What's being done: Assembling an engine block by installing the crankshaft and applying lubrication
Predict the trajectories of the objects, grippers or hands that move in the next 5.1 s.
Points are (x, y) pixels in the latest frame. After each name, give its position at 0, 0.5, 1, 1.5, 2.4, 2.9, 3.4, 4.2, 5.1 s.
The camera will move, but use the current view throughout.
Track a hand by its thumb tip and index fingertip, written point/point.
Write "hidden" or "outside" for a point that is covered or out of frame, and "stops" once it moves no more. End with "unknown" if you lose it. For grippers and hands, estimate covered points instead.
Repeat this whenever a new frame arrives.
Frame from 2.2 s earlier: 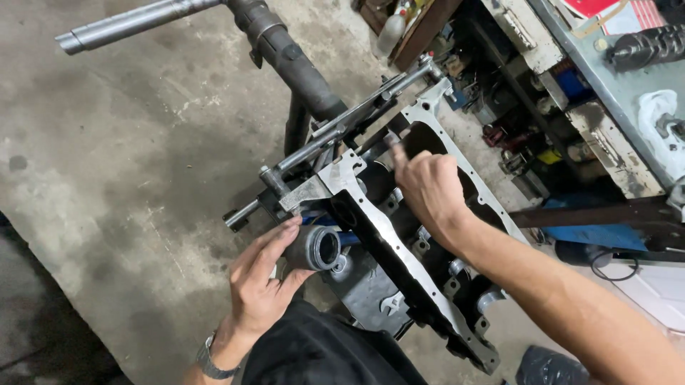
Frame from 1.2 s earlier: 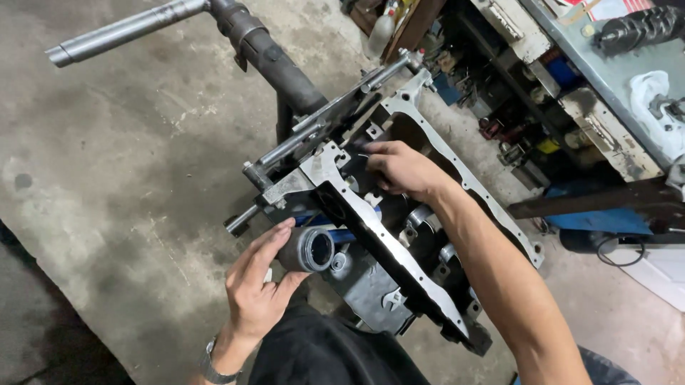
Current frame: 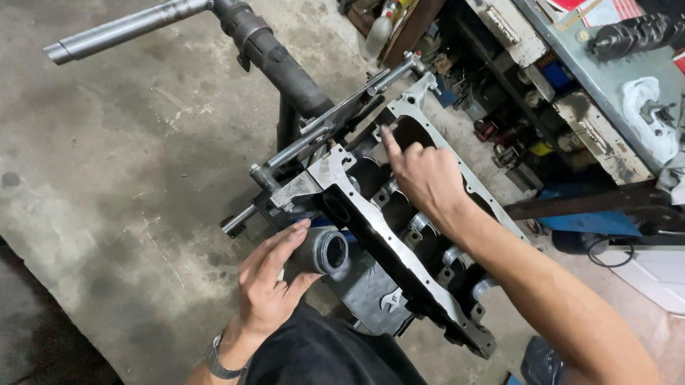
small grey grease jar: (322, 250) (322, 249) (323, 245) (332, 247) (340, 250) (328, 250) (313, 230) (329, 252) (341, 256)
off-white jar lid: hidden hidden hidden hidden (307, 264) (305, 265) (291, 245) hidden hidden
left hand: (323, 267)/(300, 229) (322, 265)/(302, 229) (324, 263)/(301, 227) (334, 264)/(313, 223) (342, 268)/(325, 229) (339, 261)/(321, 221) (320, 253)/(305, 203) (337, 273)/(316, 227) (350, 277)/(327, 228)
right hand: (408, 156)/(380, 127) (399, 160)/(385, 139) (418, 184)/(401, 155) (415, 210)/(395, 187) (403, 207)/(388, 196) (397, 199)/(390, 204) (397, 197)/(381, 189) (426, 259)/(413, 218) (450, 243)/(422, 220)

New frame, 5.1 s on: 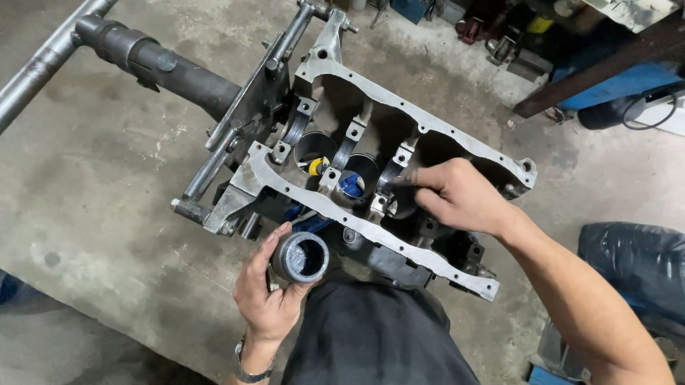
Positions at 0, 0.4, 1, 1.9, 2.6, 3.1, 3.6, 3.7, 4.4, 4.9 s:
small grey grease jar: (300, 257) (298, 252) (353, 240) (314, 243) (287, 251) (284, 245) (290, 245) (292, 248) stops
left hand: (318, 273)/(274, 235) (319, 274)/(275, 238) (349, 243)/(333, 225) (308, 249)/(285, 236) (289, 256)/(260, 240) (287, 254)/(258, 238) (290, 253)/(260, 236) (294, 251)/(262, 234) (296, 254)/(266, 233) (294, 261)/(266, 238)
right hand: (421, 194)/(386, 179) (409, 202)/(389, 176) (417, 270)/(386, 247) (422, 215)/(398, 190) (402, 196)/(385, 167) (400, 205)/(376, 181) (399, 208)/(377, 187) (400, 209)/(373, 188) (403, 202)/(374, 177) (430, 177)/(387, 161)

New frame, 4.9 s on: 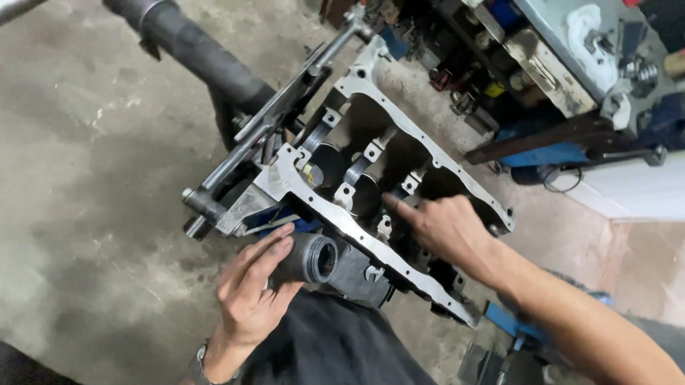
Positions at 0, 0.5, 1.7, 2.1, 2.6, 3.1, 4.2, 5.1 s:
small grey grease jar: (308, 258) (352, 257) (324, 258) (314, 254) (355, 253) (350, 252) (347, 252) (340, 253)
left hand: (309, 269)/(288, 242) (345, 267)/(333, 238) (328, 266)/(304, 240) (318, 259)/(298, 232) (347, 255)/(349, 234) (338, 249)/(340, 237) (344, 256)/(337, 232) (335, 251)/(335, 229)
right hand: (432, 201)/(394, 180) (443, 250)/(436, 235) (405, 213)/(415, 225) (401, 217)/(410, 247) (444, 304)/(418, 268) (439, 277)/(426, 233) (394, 217)/(392, 216) (421, 216)/(434, 238)

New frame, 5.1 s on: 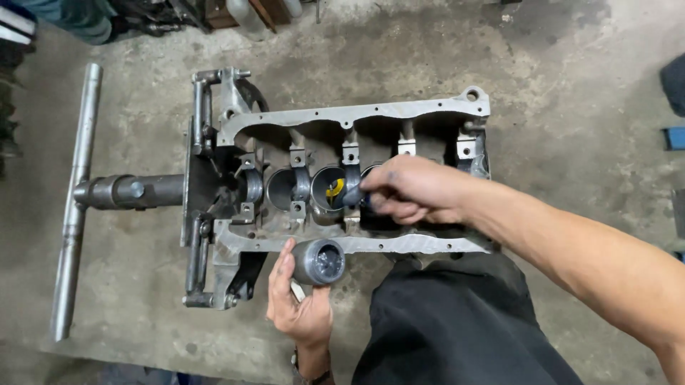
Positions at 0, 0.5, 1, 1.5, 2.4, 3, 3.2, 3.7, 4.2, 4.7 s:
small grey grease jar: (318, 262) (316, 264) (309, 266) (310, 261) (313, 265) (309, 271) (311, 273) (329, 267) (357, 281) (560, 289)
off-white jar lid: (298, 291) (295, 293) (291, 294) (288, 290) (291, 297) (290, 308) (290, 309) hidden hidden hidden
left hand: (322, 258)/(288, 253) (324, 261)/(288, 258) (317, 261)/(280, 259) (317, 263)/(280, 261) (322, 269)/(282, 262) (322, 276)/(280, 275) (321, 276)/(282, 274) (336, 271)/(298, 268) (351, 287)/(336, 280) (570, 303)/(525, 274)
right hand: (367, 184)/(387, 198) (368, 197)/(392, 211) (373, 166)/(369, 172) (371, 172)/(373, 178) (374, 191)/(345, 176) (378, 183)/(351, 175) (387, 193)/(354, 178) (389, 191)/(354, 193) (431, 322)/(425, 314) (573, 315)/(592, 232)

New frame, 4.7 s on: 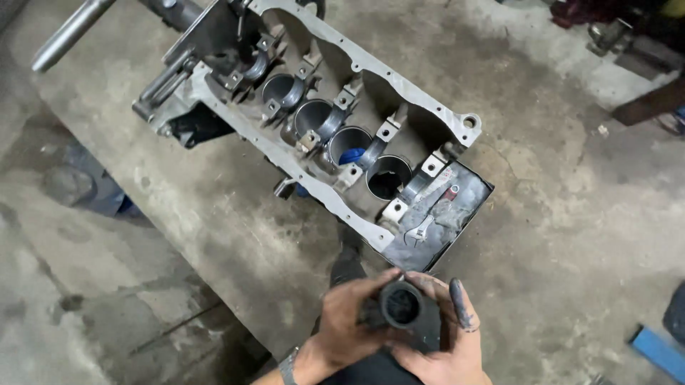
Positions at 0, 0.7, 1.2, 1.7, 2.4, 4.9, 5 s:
small grey grease jar: (399, 306) (478, 352) (494, 361) (588, 335) (553, 202) hidden hidden
off-white jar lid: hidden (473, 351) (481, 360) (582, 333) (544, 207) hidden hidden
left hand: (397, 320)/(383, 274) (441, 327)/(478, 301) (478, 339)/(484, 316) (591, 358)/(582, 301) (566, 220)/(536, 200) unknown
right hand: (396, 335)/(456, 282) (466, 376)/(482, 322) outside/(483, 337) (615, 319)/(599, 303) (551, 174)/(533, 175) outside outside

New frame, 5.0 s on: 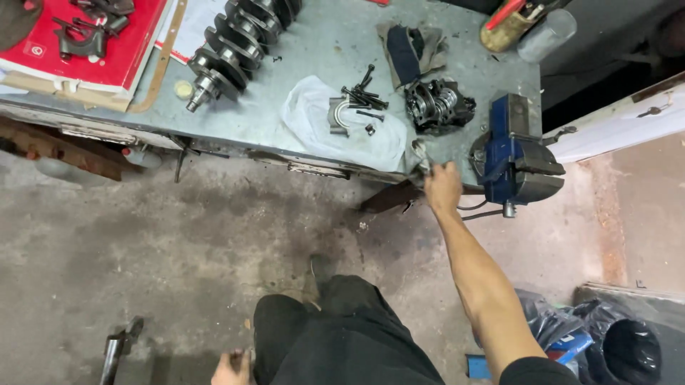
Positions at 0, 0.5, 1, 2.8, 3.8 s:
small grey grease jar: hidden hidden hidden outside (322, 293)
small light grey rag: (420, 159) (296, 222) (260, 184) hidden (279, 96)
left hand: (247, 345)/(239, 348) (307, 222)/(303, 213) (221, 180)/(239, 201) outside (324, 307)/(306, 277)
right hand: (427, 173)/(437, 166) (317, 221)/(294, 223) (268, 251)/(265, 226) (362, 230)/(379, 217) (327, 311)/(312, 281)

